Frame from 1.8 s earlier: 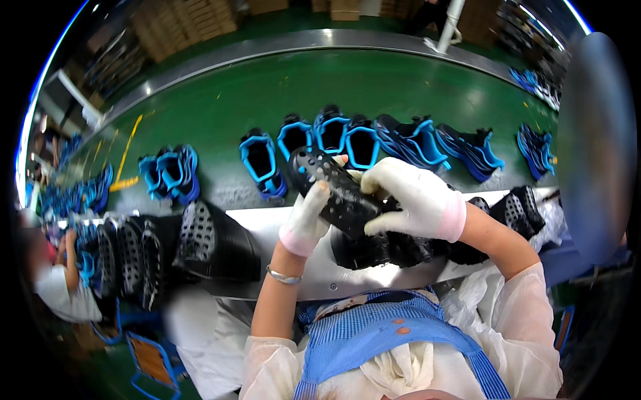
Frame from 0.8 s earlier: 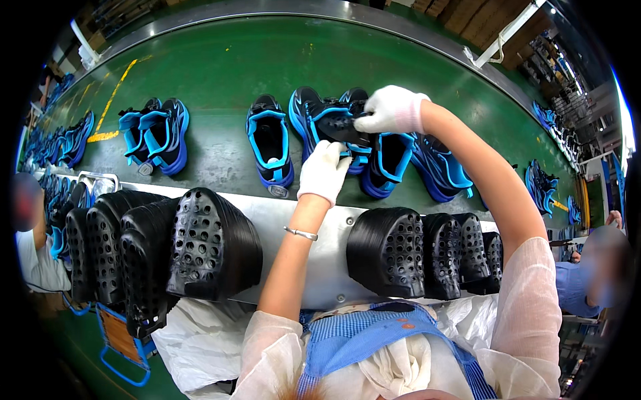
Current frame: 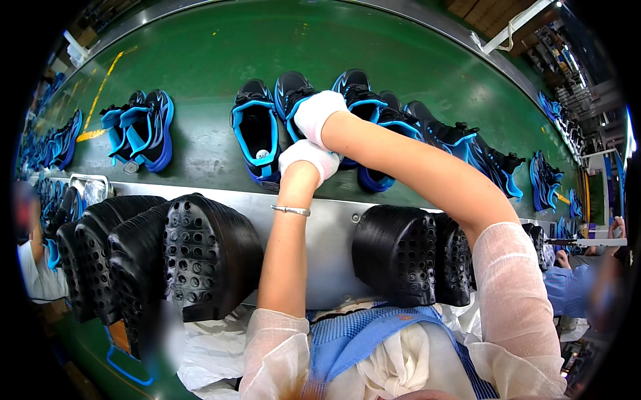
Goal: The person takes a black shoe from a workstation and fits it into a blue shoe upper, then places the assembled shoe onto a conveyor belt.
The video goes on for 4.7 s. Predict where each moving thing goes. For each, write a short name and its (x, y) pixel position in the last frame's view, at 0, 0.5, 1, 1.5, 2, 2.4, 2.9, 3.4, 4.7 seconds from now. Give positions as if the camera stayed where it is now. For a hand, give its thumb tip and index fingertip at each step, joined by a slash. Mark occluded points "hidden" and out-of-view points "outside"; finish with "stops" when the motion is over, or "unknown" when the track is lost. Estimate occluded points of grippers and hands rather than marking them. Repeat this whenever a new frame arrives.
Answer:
black and blue sneaker: (298, 112) (293, 111) (295, 115) (274, 114) (274, 114) hidden hidden hidden hidden
black and blue sneaker: (356, 100) (356, 100) (356, 100) (304, 106) (272, 104) (266, 103) (270, 104) (265, 104) (246, 101)
left hand: (336, 153)/(318, 159) (334, 145)/(314, 160) (326, 141)/(301, 160) (322, 125)/(301, 115) (295, 118)/(282, 114) (284, 113)/(275, 113) (292, 117)/(283, 116) (287, 115)/(276, 114) (266, 110)/(259, 104)
right hand: (312, 126)/(311, 125) (309, 122)/(301, 118) (316, 126)/(324, 121) (507, 276)/(506, 275) (488, 286)/(493, 280) (462, 282)/(469, 273) stops

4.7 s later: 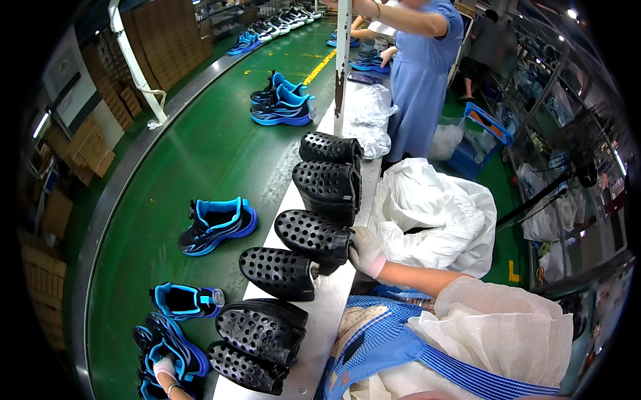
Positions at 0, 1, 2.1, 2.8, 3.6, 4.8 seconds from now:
black and blue sneaker: (164, 362) (165, 365) (168, 366) (163, 385) (186, 269) (178, 305)
black and blue sneaker: (178, 343) (178, 343) (178, 343) (182, 356) (216, 242) (192, 276)
black and blue sneaker: (187, 301) (187, 301) (187, 301) (187, 301) (227, 214) (203, 243)
black and blue sneaker: (218, 226) (218, 226) (218, 226) (218, 226) (254, 189) (229, 222)
left hand: (171, 354)/(168, 354) (171, 356)/(171, 361) (175, 359)/(171, 362) (176, 378)/(172, 385) (204, 260)/(197, 283) (173, 333)/(172, 320)
right hand: (353, 245)/(347, 233) (354, 243)/(347, 232) (356, 242)/(349, 229) (355, 254)/(351, 236) (360, 245)/(353, 237) (297, 211)/(274, 189)

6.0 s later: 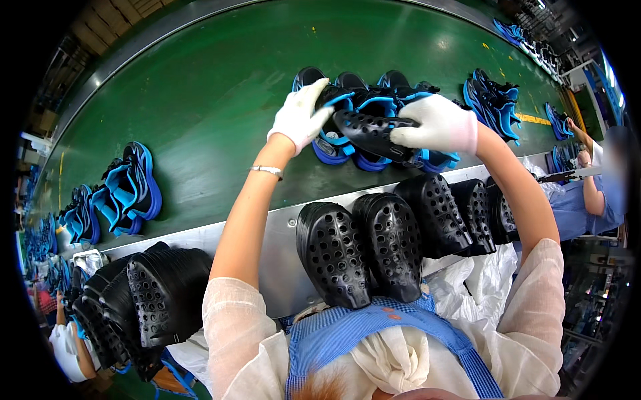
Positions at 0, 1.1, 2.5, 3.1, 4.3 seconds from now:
black perforated shoe insert: hidden (535, 197) (535, 197) (550, 186) (343, 140)
black and blue sneaker: (322, 120) (313, 123) (259, 127) (227, 144) (227, 144)
black and blue sneaker: (363, 110) (363, 110) (363, 110) (363, 110) (318, 121)
left hand: (331, 107)/(324, 83) (350, 170)/(337, 159) (276, 150)/(263, 138) (346, 149)/(328, 109) (334, 172)/(326, 149)
right hand: (396, 132)/(415, 130) (324, 130)/(320, 123) (544, 220)/(548, 204) (554, 203)/(564, 184) (370, 145)/(389, 139)

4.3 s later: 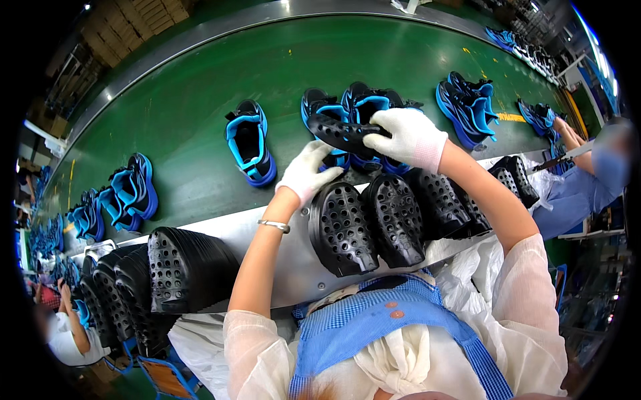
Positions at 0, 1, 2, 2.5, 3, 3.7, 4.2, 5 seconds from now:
black perforated shoe insert: (504, 182) (504, 182) (504, 182) (504, 182) (504, 190) (527, 184) (363, 146) (352, 134)
black and blue sneaker: (324, 125) (314, 125) (316, 128) (279, 139) (239, 140) stops
black and blue sneaker: (366, 110) (366, 110) (366, 110) (366, 110) (335, 125) (338, 125) (331, 124) (319, 123)
left hand: (339, 168)/(332, 150) (344, 171)/(334, 158) (337, 170)/(325, 163) (293, 157)/(277, 156) (322, 156)/(324, 143) (323, 155)/(322, 132) (370, 89)/(387, 82) (329, 166)/(322, 148)
right hand: (368, 138)/(384, 134) (328, 138)/(323, 133) (326, 138)/(334, 135) (537, 177)/(535, 173) (509, 214)/(517, 197) (524, 215)/(535, 202) (416, 202)/(418, 149) (373, 141)/(385, 137)

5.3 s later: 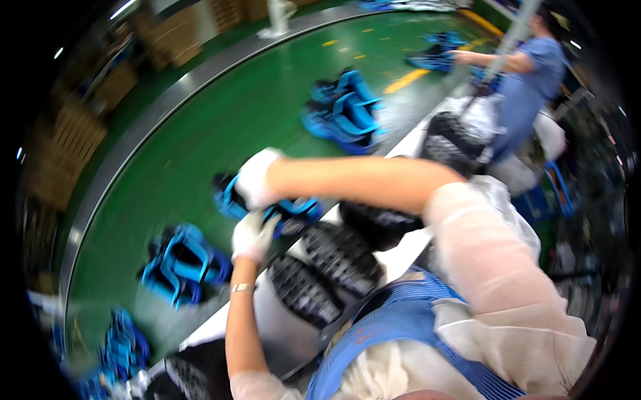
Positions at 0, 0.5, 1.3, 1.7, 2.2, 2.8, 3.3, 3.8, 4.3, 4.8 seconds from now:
black and blue sneaker: (240, 200) (235, 203) (235, 197) (230, 219) (226, 226) (237, 219) (224, 225) (225, 222) (227, 233) (240, 224)
left hand: (278, 217)/(267, 217) (285, 226)/(272, 217) (284, 223)/(278, 226) (260, 225)/(255, 232) (251, 229)/(246, 235) (273, 236)/(263, 239) (267, 248)/(255, 246) (260, 251)/(244, 247) (256, 257)/(242, 253) (255, 242)/(245, 242)
right hand: (258, 203)/(262, 195) (237, 215)/(224, 209) (237, 210)/(230, 207) (378, 165)/(371, 152) (477, 135)/(477, 125) (359, 190)/(344, 173) (233, 240)/(228, 239) (228, 234)/(222, 231) (233, 239)/(220, 232) (480, 132)/(474, 118)

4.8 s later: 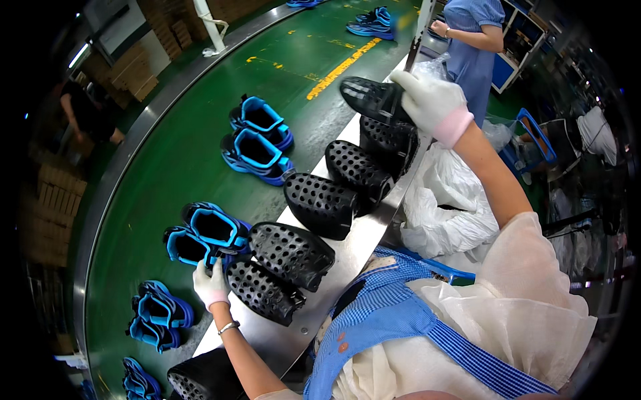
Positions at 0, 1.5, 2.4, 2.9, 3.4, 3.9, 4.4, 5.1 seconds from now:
black perforated shoe insert: (262, 291) (254, 316) (211, 303) (203, 275) (238, 271) (234, 292) (202, 302) hidden
black and blue sneaker: (193, 248) (164, 298) (164, 298) (164, 298) (164, 298) (164, 298) (164, 298) (170, 286)
left hand: (218, 261)/(210, 263) (198, 303)/(186, 296) (167, 309)/(173, 292) (190, 298)/(163, 280) (203, 311)/(170, 282) (199, 305)/(181, 283) (169, 319)/(174, 300) (212, 275)/(210, 281)
right hand: (410, 90)/(398, 78) (293, 336)/(270, 315) (232, 331)/(199, 293) (254, 319)/(206, 272) (273, 264)/(241, 271) (271, 316)/(211, 277) (212, 314)/(217, 291) (181, 282)/(185, 270)

